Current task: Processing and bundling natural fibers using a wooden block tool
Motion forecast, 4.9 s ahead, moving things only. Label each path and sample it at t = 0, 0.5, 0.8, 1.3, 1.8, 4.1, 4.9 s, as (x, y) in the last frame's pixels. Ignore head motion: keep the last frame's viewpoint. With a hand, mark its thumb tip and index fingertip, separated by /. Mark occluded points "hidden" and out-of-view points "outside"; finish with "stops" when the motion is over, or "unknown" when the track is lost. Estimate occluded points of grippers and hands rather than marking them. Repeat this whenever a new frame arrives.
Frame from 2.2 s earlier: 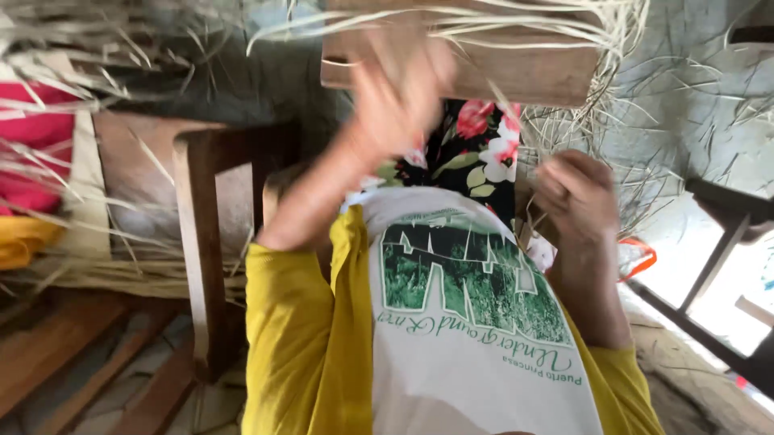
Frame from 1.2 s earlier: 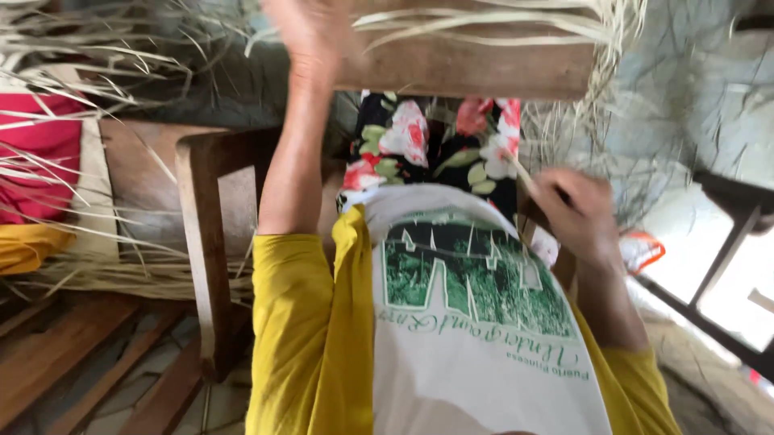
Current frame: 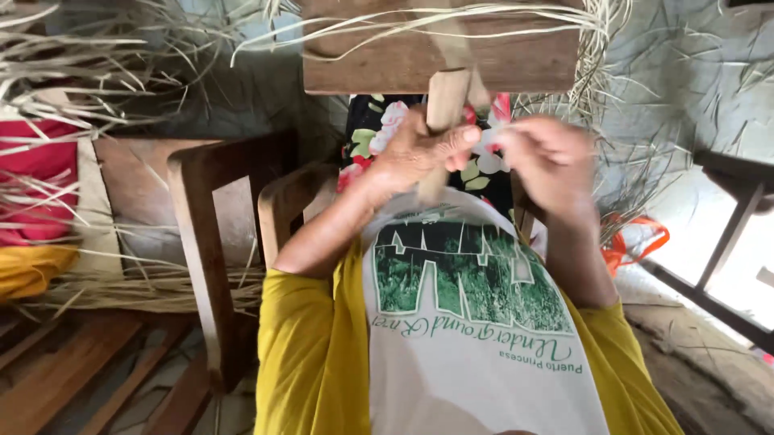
flat wooden block tool: (443, 127) (276, 89) (395, 120) (397, 128) (348, 88) (307, 58) (354, 55)
small bunch of pale fiber strips: (481, 103) (501, 54) (434, 108) (430, 72) (423, 65) (622, 148) (425, 144)
left hand: (465, 131)/(472, 128) (289, 52)/(301, 63) (414, 92)/(429, 101) (423, 111)/(427, 90) (371, 61)/(374, 68) (327, 52)/(315, 46) (370, 44)/(325, 31)
right hand: (508, 134)/(504, 134) (550, 128)/(541, 139) (461, 135)/(457, 140) (472, 121)/(466, 123) (482, 113)/(476, 115) (679, 210)/(688, 220) (471, 201)/(480, 220)

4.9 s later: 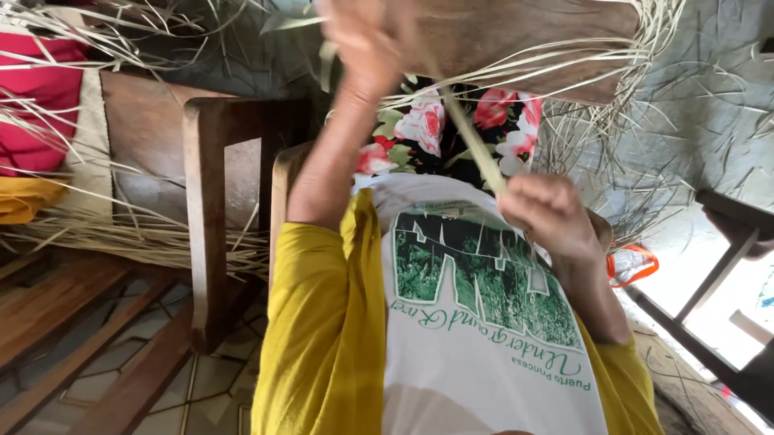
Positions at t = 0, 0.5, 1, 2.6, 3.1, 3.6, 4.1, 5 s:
flat wooden block tool: (405, 24) hidden hidden (370, 20) (452, 62) (458, 51) (504, 89) hidden
small bunch of pale fiber strips: (466, 130) (411, 177) (389, 160) (544, 163) (459, 174) (482, 124) (395, 90) (468, 107)
loose long fiber strands: (514, 66) (518, 68) (659, 4) hidden hidden hidden hidden hidden
left hand: (424, 15)/outside (409, 96)/(394, 89) (427, 1)/(437, 0) (388, 24)/(377, 55) (456, 65)/(437, 83) (458, 56)/(435, 82) (507, 93)/(475, 114) (396, 40)/(389, 53)
right hand: (506, 197)/(510, 218) (454, 204)/(441, 204) (450, 200)/(448, 200) (766, 296)/outside (647, 168)/(626, 187) unknown

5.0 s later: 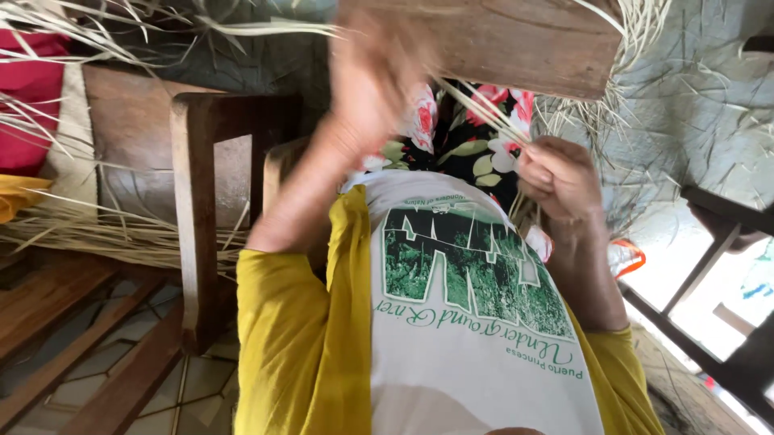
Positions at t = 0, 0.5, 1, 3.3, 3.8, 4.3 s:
small bunch of pale fiber strips: (466, 103) (478, 112) (439, 100) (466, 107) (384, 61) (470, 135)
left hand: (394, 35)/(387, 48) (455, 69)/(430, 78) (362, 14)/(355, 33) (412, 16)/(394, 23) (439, 77)/(466, 63) (475, 78)/(475, 93)
right hand: (530, 153)/(527, 168) (496, 147)/(498, 162) (518, 189)/(517, 203) (550, 170)/(562, 200) (508, 153)/(519, 174) (507, 178)/(504, 185)

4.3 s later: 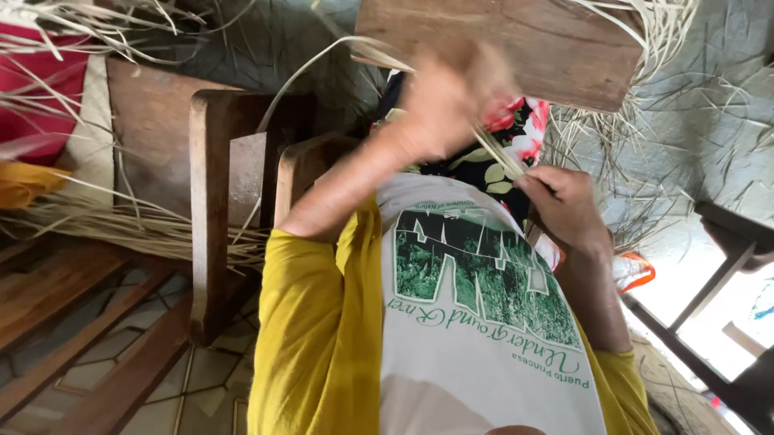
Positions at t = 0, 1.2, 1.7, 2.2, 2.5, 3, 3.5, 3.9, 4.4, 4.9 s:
flat wooden block tool: hidden hidden hidden outside outside outside outside (451, 59) (417, 48) (478, 130)
small bunch of pale fiber strips: (484, 139) (598, 77) (545, 115) outside outside hidden hidden hidden hidden hidden
small bunch of pale fiber strips: hidden hidden hidden hidden hidden hidden hidden outside (551, 56) (514, 103)
left hand: (492, 82)/(491, 97) (444, 101)/(459, 92) (361, 50)/(325, 80) outside outside outside (486, 13)/outside (485, 18)/(473, 38) (444, 3)/(447, 4) (520, 125)/(521, 122)
right hand: (520, 183)/(516, 190) outside unknown

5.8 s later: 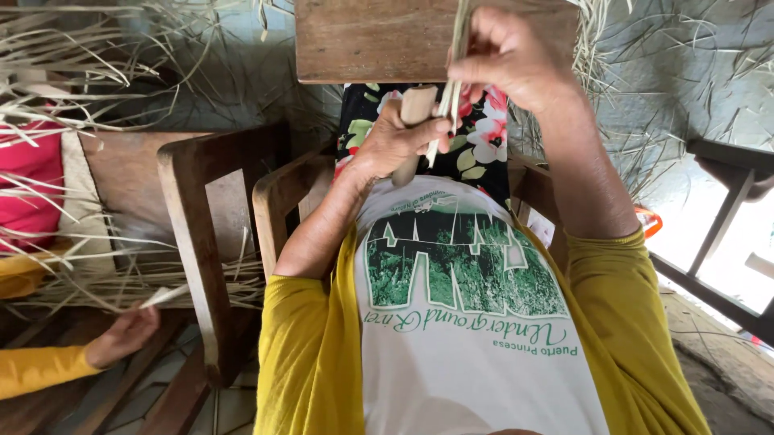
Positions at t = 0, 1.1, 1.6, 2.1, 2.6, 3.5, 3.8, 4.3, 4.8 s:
flat wooden block tool: (411, 133) (382, 97) (349, 43) outside outside (360, 85) (392, 109) (395, 114) (407, 111)
small bunch of pale fiber strips: (455, 66) (370, 30) (395, 59) (473, 0) (509, 13) (382, 58) (384, 43) (402, 57) (424, 62)
left hand: (447, 126)/(452, 129) (417, 75)/(410, 67) outside outside outside (375, 41)/(387, 50) (426, 91)/(428, 84) (432, 98)/(427, 103) (439, 97)/(438, 97)
right hand: (451, 69)/(455, 52) (492, 83)/(483, 85) (488, 120)/(480, 130) (739, 71)/(742, 98) (515, 77)/(509, 70) (439, 97)/(434, 98) (439, 92)/(434, 105) (436, 111)/(432, 124) (446, 116)/(443, 118)

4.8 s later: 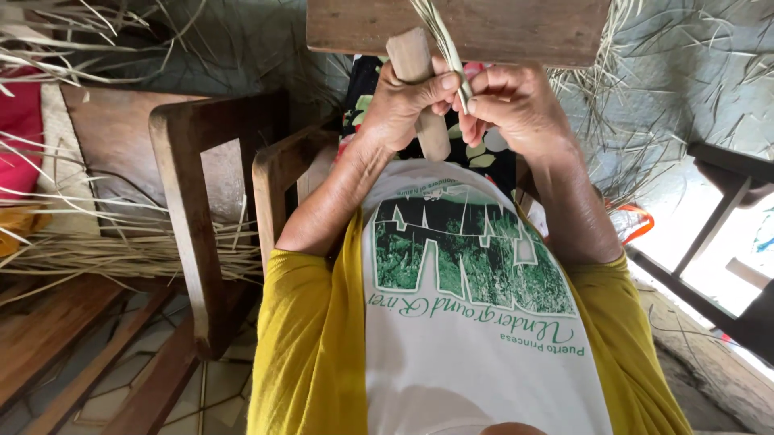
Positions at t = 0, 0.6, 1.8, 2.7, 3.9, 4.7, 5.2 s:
flat wooden block tool: (420, 94) (421, 89) (421, 91) (415, 91) (408, 78) stops
small bunch of pale fiber strips: (441, 42) (439, 20) (441, 13) (435, 23) (420, 3) (422, 8) (425, 9)
left hand: (455, 82)/(453, 81) (460, 73)/(454, 77) (458, 77)/(455, 72) (454, 79)/(449, 72) (447, 72)/(438, 72) (446, 62)/(442, 73) (449, 67)/(438, 81)
right hand: (459, 102)/(456, 105) (472, 73)/(464, 80) (462, 81)/(453, 84) (457, 80)/(455, 91) (451, 74)/(454, 92) (452, 73)/(447, 85) (455, 70)/(452, 89)

